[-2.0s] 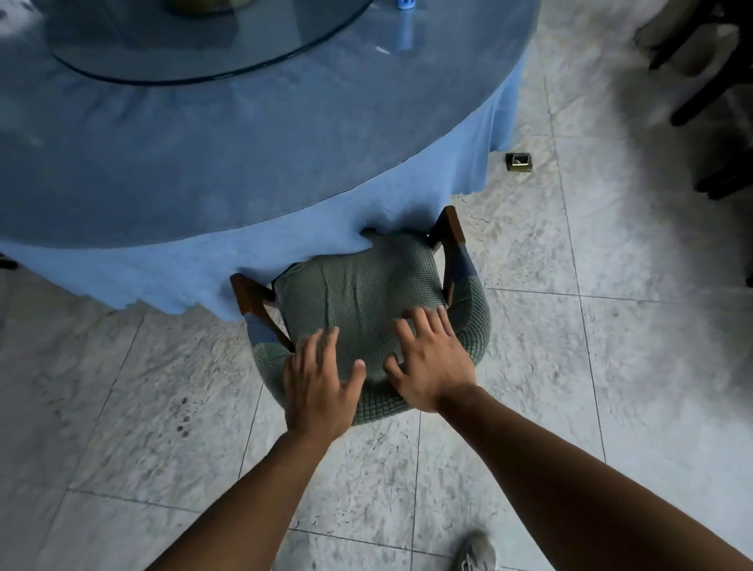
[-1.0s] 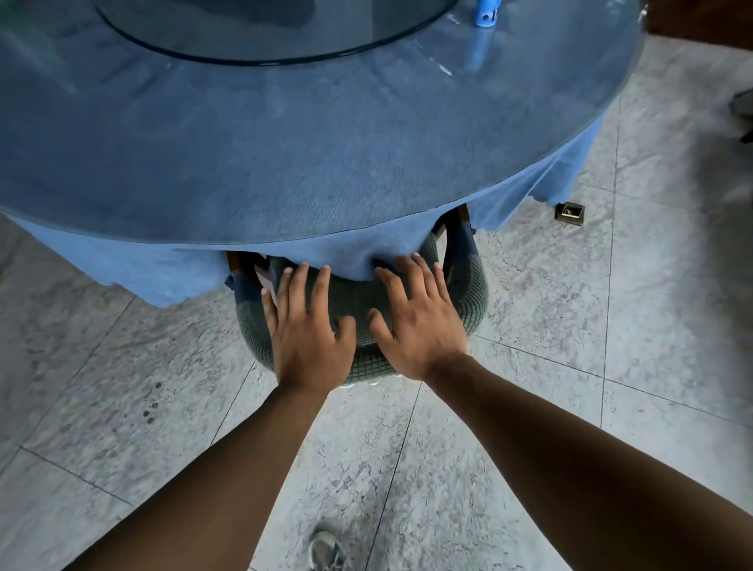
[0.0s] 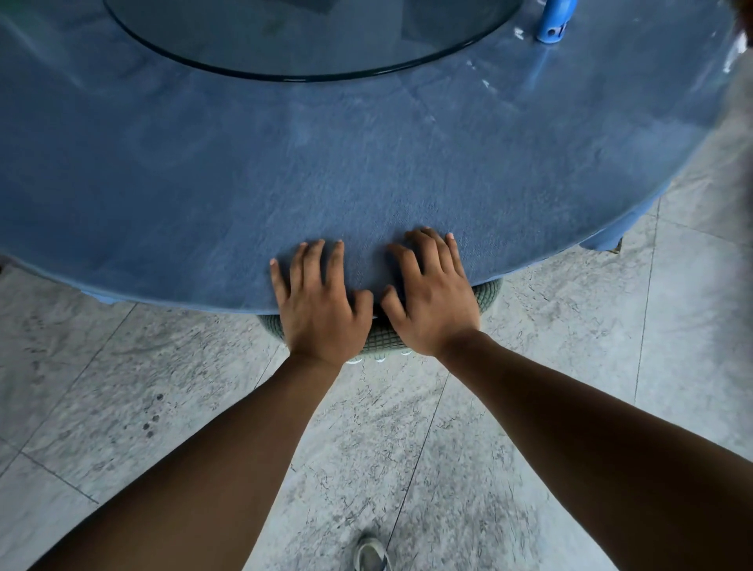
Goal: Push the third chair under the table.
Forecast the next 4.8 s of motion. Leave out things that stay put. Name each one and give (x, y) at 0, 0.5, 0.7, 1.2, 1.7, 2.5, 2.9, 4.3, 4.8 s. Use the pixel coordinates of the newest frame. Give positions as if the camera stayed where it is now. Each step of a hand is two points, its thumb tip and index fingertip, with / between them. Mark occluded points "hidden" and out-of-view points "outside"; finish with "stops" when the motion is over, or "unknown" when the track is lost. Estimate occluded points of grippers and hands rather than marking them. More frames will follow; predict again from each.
green upholstered wooden armchair: (379, 332) (375, 321) (377, 323) (380, 316) (413, 301) hidden hidden hidden hidden
left hand: (351, 287)/(330, 246) (348, 283)/(332, 253) (347, 283)/(332, 253) (355, 286)/(333, 257) (221, 333)/(177, 311) outside outside outside outside
right hand: (391, 286)/(400, 250) (395, 282)/(401, 248) (394, 281)/(401, 248) (386, 289)/(398, 255) (263, 322)/(259, 282) outside outside outside outside

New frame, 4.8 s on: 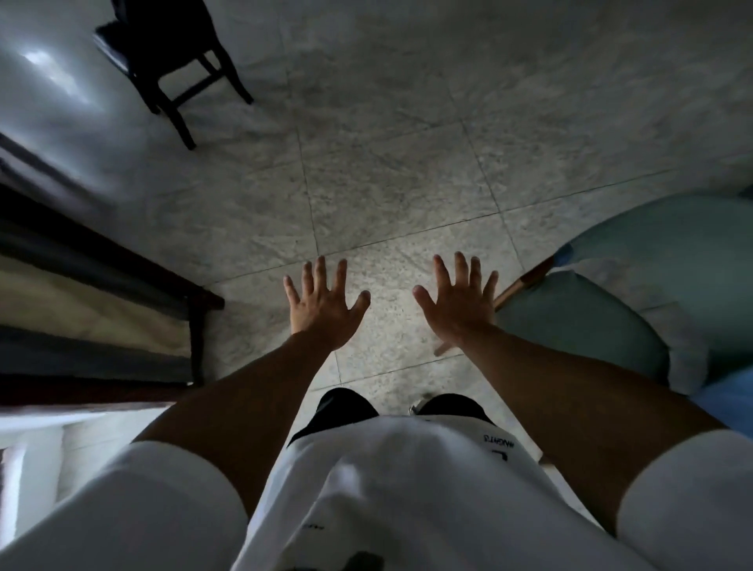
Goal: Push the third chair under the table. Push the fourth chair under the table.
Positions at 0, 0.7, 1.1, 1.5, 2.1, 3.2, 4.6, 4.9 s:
green upholstered wooden armchair: (629, 300) (629, 300) (629, 300) (629, 300) (629, 300) (629, 300) (620, 275) (605, 254)
left hand: (366, 290)/(339, 257) (421, 106)/(413, 82) (503, 69)/(503, 50) (622, 25)/(626, 7) outside outside (711, 199)/(702, 242) (667, 176)/(671, 205)
right hand: (420, 287)/(440, 256) (468, 114)/(501, 103) (549, 77)/(584, 77) (656, 54)/(692, 65) outside outside (694, 184)/(667, 203) (661, 154)/(635, 174)

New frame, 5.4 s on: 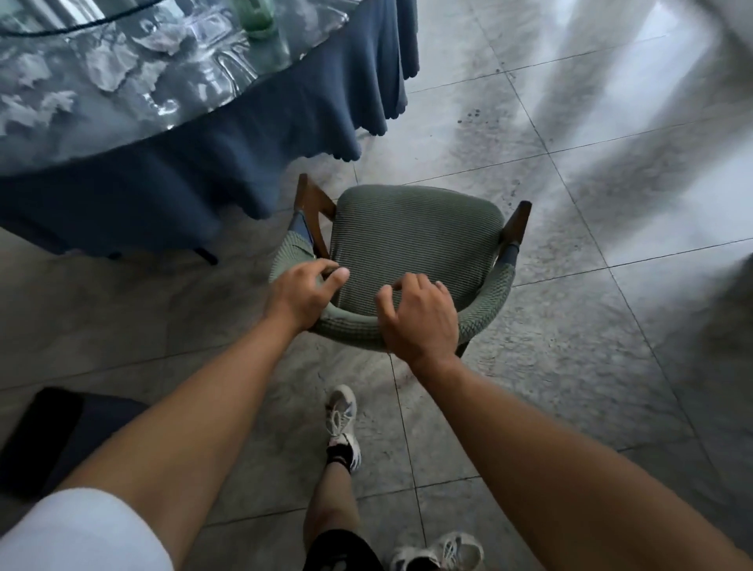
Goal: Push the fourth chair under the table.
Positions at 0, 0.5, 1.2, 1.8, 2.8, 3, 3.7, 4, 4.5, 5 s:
green upholstered wooden armchair: (402, 261) (404, 221) (404, 165) (420, 129) (422, 99) (403, 91) (345, 68) (335, 64) (329, 65) (328, 68)
left hand: (345, 267)/(338, 267) (363, 217)/(351, 227) (393, 162)/(371, 179) (419, 129)/(387, 150) (423, 99)/(393, 111) (397, 90)/(368, 99) (322, 50)/(294, 50) (301, 37)/(274, 40) (291, 43)/(265, 39) (291, 45)/(267, 48)
right hand: (387, 285)/(396, 296) (407, 227)/(414, 237) (441, 165)/(439, 165) (459, 116)/(452, 117) (452, 74)/(441, 81) (428, 67)/(420, 73) (353, 36)/(341, 23) (331, 20)/(320, 13) (317, 15)/(309, 12) (316, 17)/(310, 18)

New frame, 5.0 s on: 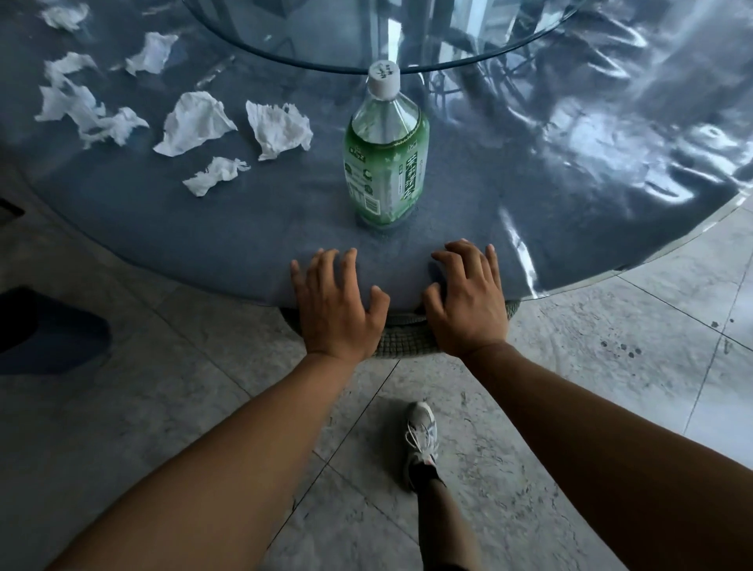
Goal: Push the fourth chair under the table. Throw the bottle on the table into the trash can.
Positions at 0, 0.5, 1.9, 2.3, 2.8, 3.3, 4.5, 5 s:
green upholstered wooden armchair: (402, 336) (399, 351) (323, 325) stops
green-labelled plastic bottle: (386, 155) (386, 155) outside outside outside outside outside outside
left hand: (372, 287)/(349, 255) (369, 260)/(330, 240) outside outside outside outside outside outside
right hand: (435, 281)/(440, 257) (427, 261)/(438, 232) outside/(5, 199) outside outside outside outside (16, 327)/(24, 324)

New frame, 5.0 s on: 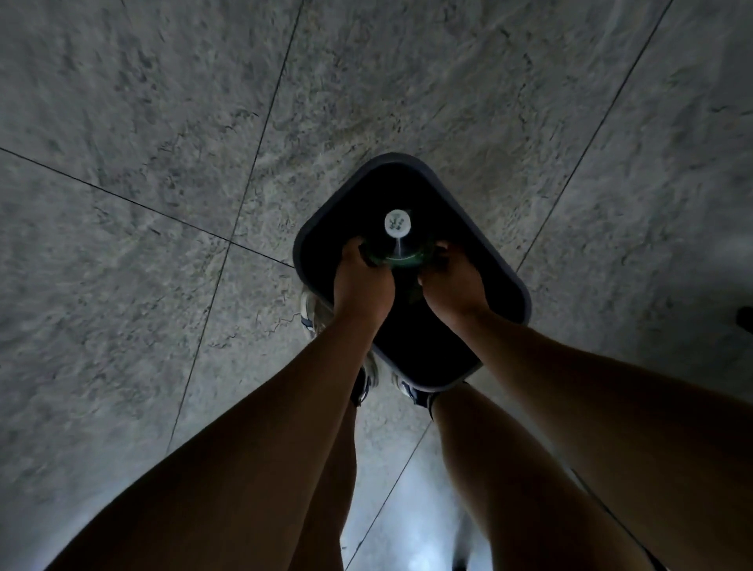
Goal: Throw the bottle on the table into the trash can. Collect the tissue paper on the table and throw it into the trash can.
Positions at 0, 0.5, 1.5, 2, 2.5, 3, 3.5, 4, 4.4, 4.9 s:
green-labelled plastic bottle: (399, 244) (399, 245) (398, 220) stops
left hand: (378, 263)/(371, 241) (379, 258)/(365, 236) outside/(417, 326) unknown
right hand: (425, 271)/(430, 250) (426, 258)/(431, 248) outside/(701, 383) unknown

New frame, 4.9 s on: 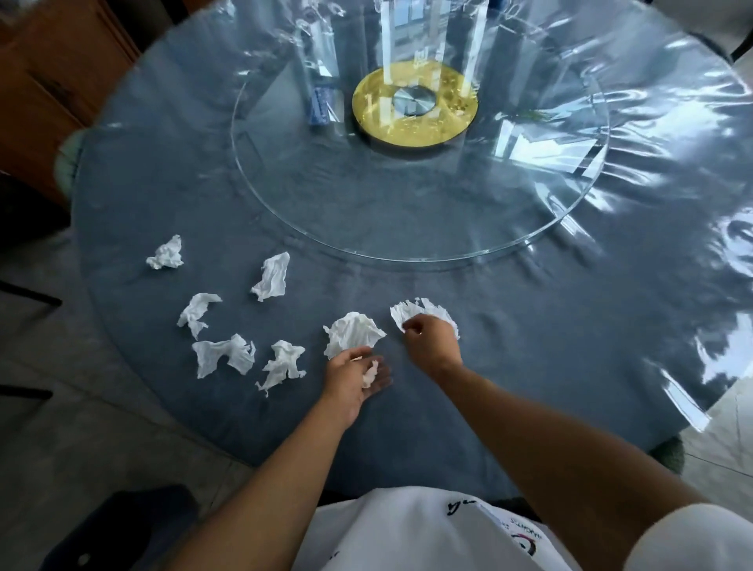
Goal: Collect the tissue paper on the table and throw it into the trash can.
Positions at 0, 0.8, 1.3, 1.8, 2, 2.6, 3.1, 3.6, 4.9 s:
small crumpled white tissue: (371, 374) (330, 372) (289, 390) (289, 392) (291, 394) (261, 427) (201, 397) (196, 375) (149, 351)
large crumpled white tissue: (424, 316) (341, 345) hidden hidden hidden hidden hidden hidden hidden
large crumpled white tissue: (352, 333) (352, 333) (341, 343) (338, 356) (317, 360) hidden hidden hidden hidden
crumpled white tissue: (281, 365) (281, 365) (281, 365) (281, 365) (281, 365) (281, 365) (272, 362) (252, 355) hidden
twisted white tissue: (224, 354) (224, 354) (224, 354) (224, 354) (224, 354) (224, 354) (224, 354) (224, 354) (188, 339)
left hand: (369, 371)/(373, 356) (326, 360)/(337, 349) (286, 375)/(296, 362) (286, 374)/(296, 363) (292, 367)/(296, 363) (265, 401)/(264, 397) (209, 376)/(210, 370) (210, 349)/(209, 351) (168, 332)/(168, 331)
right hand: (412, 335)/(407, 328) (334, 369)/(336, 357) (344, 353)/(344, 329) (341, 360)/(341, 355) (318, 375)/(319, 363) (276, 424)/(271, 417) (271, 374)/(284, 351) (258, 358)/(260, 352) (195, 341)/(197, 336)

